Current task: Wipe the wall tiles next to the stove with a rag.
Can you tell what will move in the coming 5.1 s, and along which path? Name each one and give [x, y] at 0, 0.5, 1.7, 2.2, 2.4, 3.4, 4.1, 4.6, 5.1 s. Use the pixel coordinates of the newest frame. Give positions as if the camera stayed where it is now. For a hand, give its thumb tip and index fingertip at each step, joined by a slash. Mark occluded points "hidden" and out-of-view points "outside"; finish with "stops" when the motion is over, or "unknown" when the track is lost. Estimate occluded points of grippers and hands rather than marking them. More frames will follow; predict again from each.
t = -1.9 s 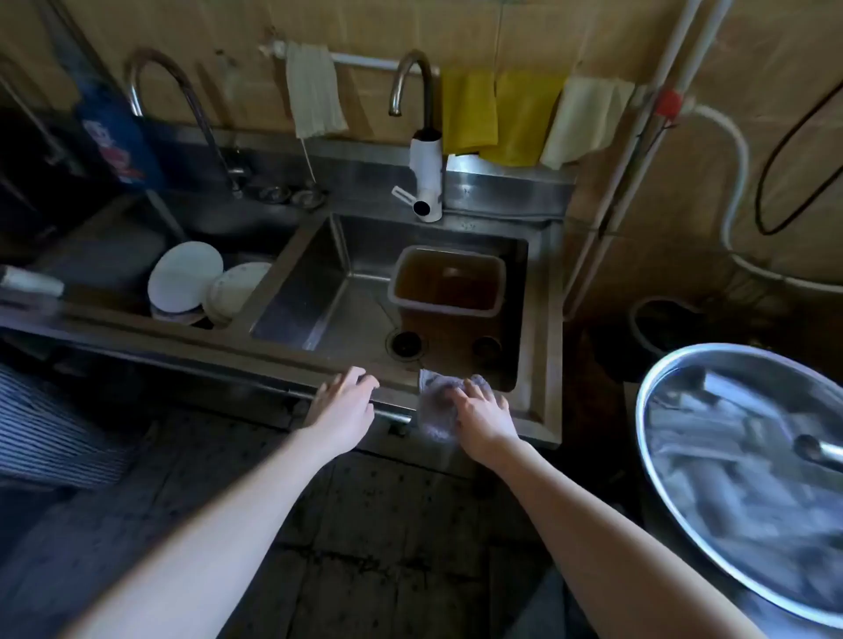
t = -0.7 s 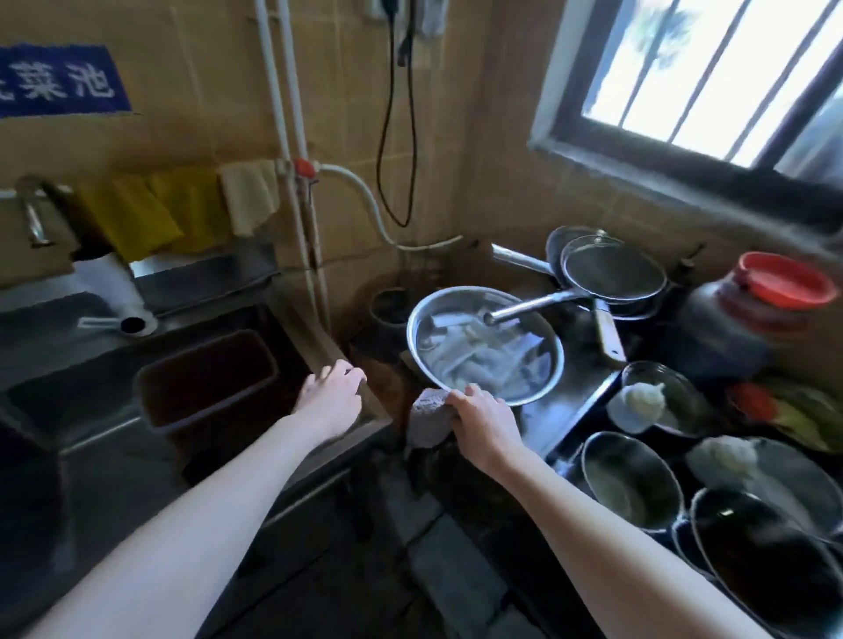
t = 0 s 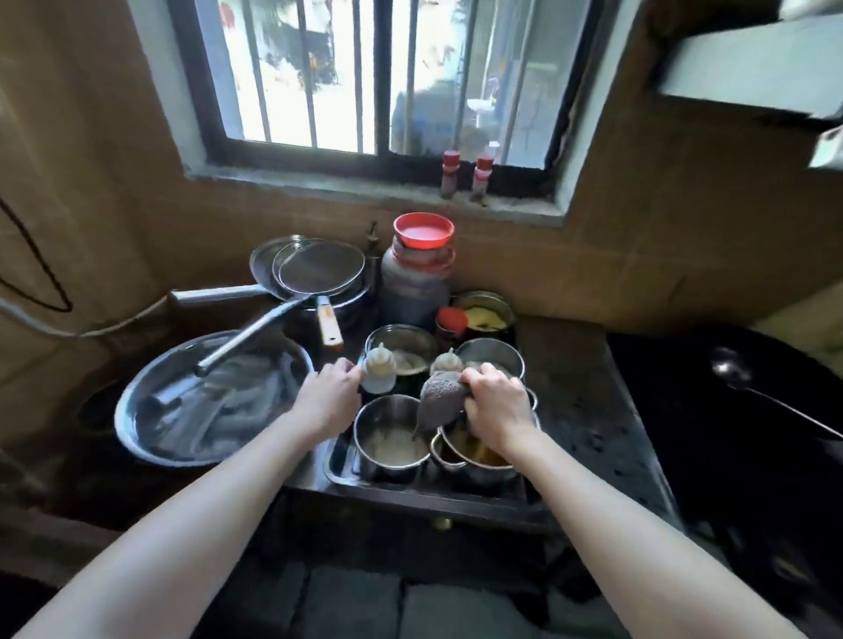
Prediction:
gray rag: [441, 399] [641, 413] [754, 371] [816, 357] [819, 340] [776, 265] [740, 239] [718, 224] [721, 215]
left hand: [355, 389]/[359, 375] [540, 378]/[543, 365] [680, 320]/[690, 308] [743, 330]/[739, 314] [765, 322]/[757, 307] [747, 283]/[732, 263] [741, 296]/[725, 280] [744, 284]/[730, 269] [735, 283]/[722, 267]
right hand: [469, 392]/[462, 375] [677, 413]/[666, 396] [795, 369]/[786, 358] outside/[838, 337] outside [800, 267]/[797, 261] unknown

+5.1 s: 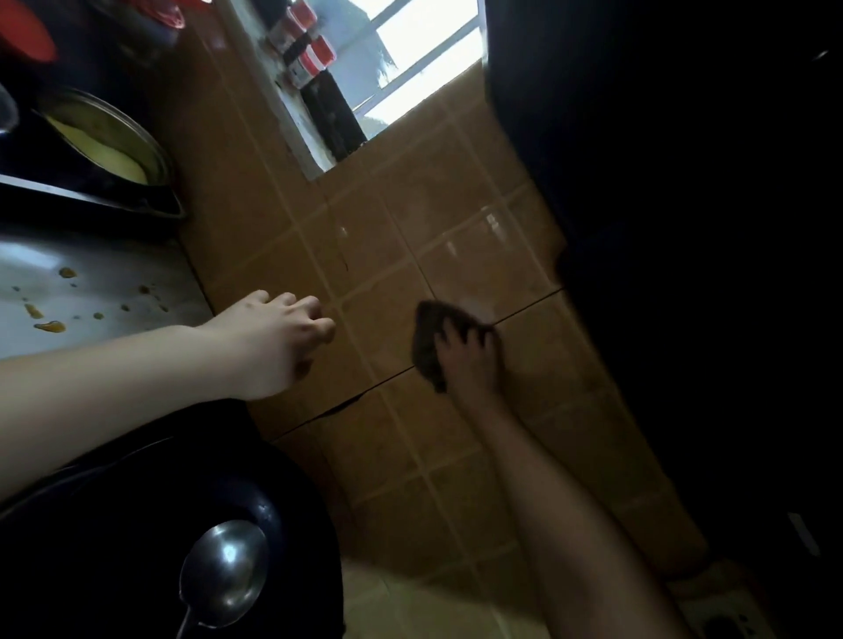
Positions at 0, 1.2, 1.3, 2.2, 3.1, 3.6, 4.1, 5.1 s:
gray rag: [445, 340] [521, 382] [497, 420] [502, 561] [444, 497] [389, 362] [374, 436] [496, 605]
left hand: [326, 352]/[345, 325] [351, 391]/[373, 358] [362, 410]/[383, 372] [382, 533]/[396, 490] [301, 480]/[324, 448] [214, 396]/[241, 369] [249, 431]/[271, 404] [399, 603]/[407, 565]
right hand: [441, 366]/[438, 327] [514, 432]/[530, 365] [500, 460]/[500, 399] [518, 589]/[498, 538] [455, 528]/[439, 475] [400, 387]/[391, 342] [387, 464]/[372, 420] outside/[494, 585]

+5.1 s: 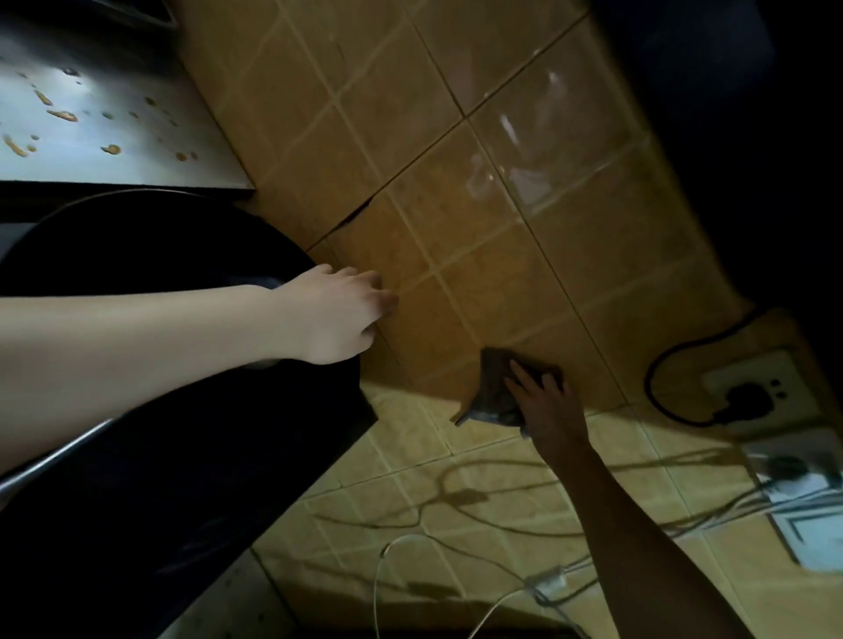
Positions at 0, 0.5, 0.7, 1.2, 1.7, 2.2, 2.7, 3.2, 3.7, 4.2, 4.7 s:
gray rag: [506, 389] [545, 359] [570, 295] [484, 346] [513, 326] [462, 440] [525, 352] [511, 244] [437, 229] [442, 320] [362, 531]
left hand: [384, 324]/[395, 302] [380, 320]/[393, 298] [369, 304]/[381, 284] [321, 277]/[341, 257] [345, 308]/[365, 285] [347, 370]/[373, 349] [366, 341]/[388, 319] [272, 225]/[300, 201] [78, 124]/[120, 97] [3, 214]/[80, 167] [64, 525]/[161, 440]
right hand: [519, 423]/[505, 373] [567, 395]/[554, 348] [583, 331]/[581, 288] [494, 375]/[482, 327] [523, 365]/[521, 309] [470, 482]/[467, 426] [538, 388]/[537, 338] [518, 283]/[528, 228] [447, 233]/[443, 212] [459, 319]/[449, 299] [393, 587]/[397, 496]

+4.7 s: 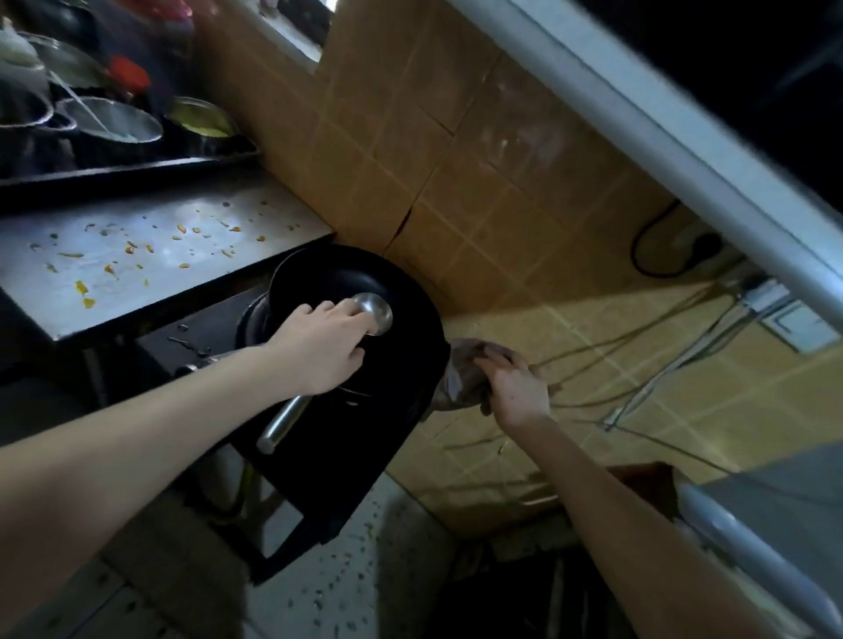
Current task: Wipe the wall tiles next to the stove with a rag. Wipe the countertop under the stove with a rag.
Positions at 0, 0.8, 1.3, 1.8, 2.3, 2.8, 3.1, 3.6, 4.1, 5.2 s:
gray rag: [465, 375] [503, 557] [461, 578] [415, 558] [379, 521] [370, 491] [364, 481] [397, 516] [419, 551] [411, 577]
left hand: [365, 345]/[378, 322] [470, 508]/[478, 489] [428, 544]/[436, 533] [392, 529]/[400, 519] [364, 505]/[371, 492] [351, 504]/[357, 492] [346, 508]/[350, 499] [344, 522]/[349, 514] [342, 532]/[350, 521] [332, 546]/[340, 537]
right hand: [488, 396]/[477, 356] [527, 573]/[512, 539] [473, 591]/[468, 565] [425, 568]/[425, 545] [387, 532]/[391, 510] [371, 502]/[378, 481] [360, 492]/[364, 473] [399, 525]/[403, 512] [420, 553]/[421, 549] [412, 584]/[416, 573]

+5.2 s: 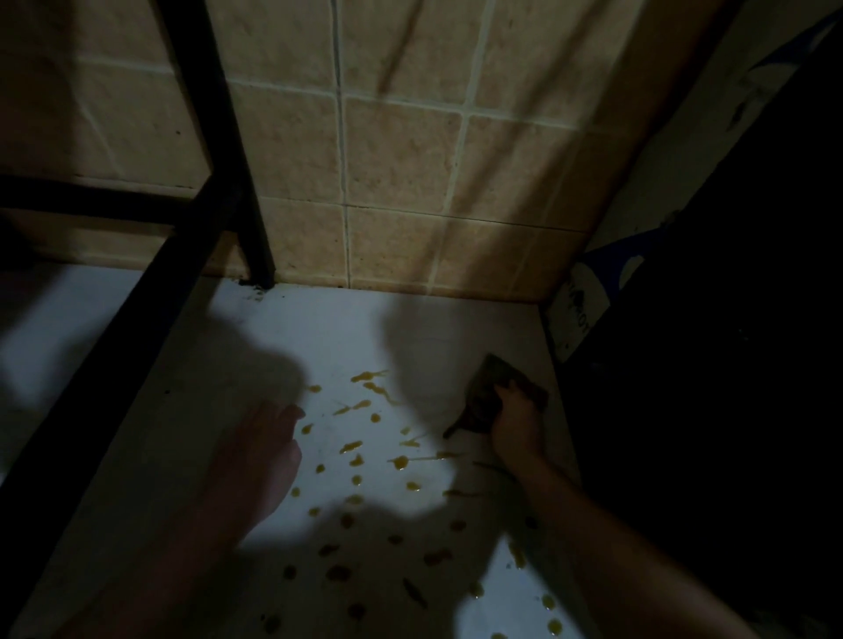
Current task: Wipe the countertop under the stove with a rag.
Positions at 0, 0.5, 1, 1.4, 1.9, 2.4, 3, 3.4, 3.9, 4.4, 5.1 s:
gray rag: [494, 394] [358, 398] [503, 410] [494, 415] [331, 408] [336, 435] [317, 431] [409, 408] [458, 381] [396, 353] [477, 415]
left hand: [286, 451]/[296, 424] [277, 423]/[285, 392] [429, 384]/[437, 358] [366, 418]/[374, 389] [253, 456]/[261, 423] [245, 466]/[255, 435] [244, 463]/[246, 432] [292, 422]/[295, 393] [343, 402]/[349, 372] [335, 388]/[336, 357] [330, 446]/[323, 413]
right hand: [503, 402]/[499, 383] [362, 412]/[350, 392] [519, 423]/[507, 397] [498, 428]/[494, 406] [330, 423]/[321, 400] [353, 455]/[330, 432] [325, 456]/[301, 422] [422, 416]/[404, 390] [472, 383]/[460, 356] [396, 359]/[389, 337] [490, 431]/[474, 400]

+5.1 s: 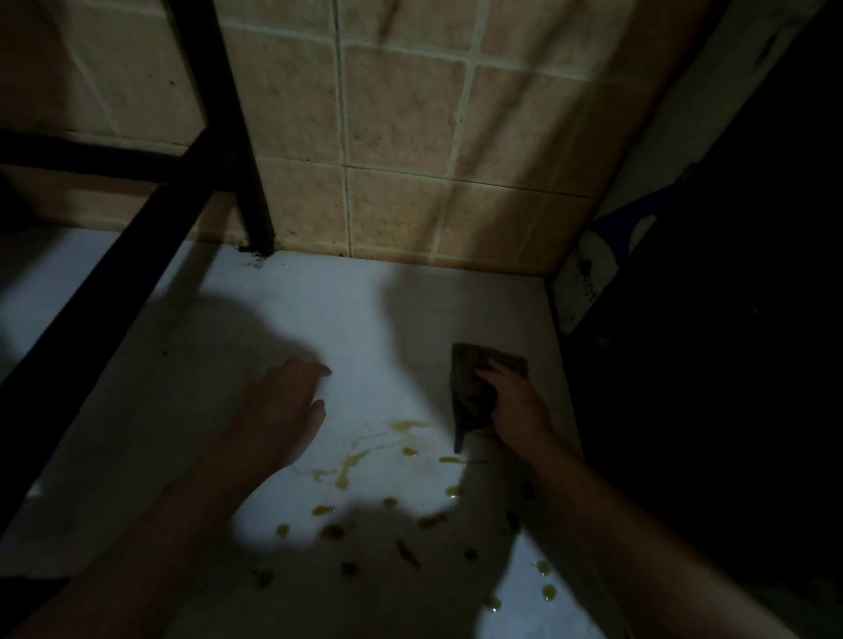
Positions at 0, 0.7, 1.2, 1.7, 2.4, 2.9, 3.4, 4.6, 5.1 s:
gray rag: [481, 382] [434, 433] [329, 447] [336, 488] [510, 492] [499, 542] [386, 530] [284, 556] [350, 577]
left hand: [328, 400]/[322, 372] [257, 475]/[260, 440] [222, 515]/[233, 474] [251, 497]/[255, 452] [350, 516]/[360, 467] [312, 515]/[326, 475] [230, 548]/[239, 509] [200, 552]/[219, 503] [271, 532]/[288, 480]
right hand: [493, 398]/[478, 367] [447, 448]/[424, 412] [336, 474]/[315, 430] [359, 499]/[319, 475] [519, 505]/[508, 468] [518, 570]/[494, 512] [401, 560]/[370, 504] [313, 566]/[261, 572] [374, 604]/[335, 575]

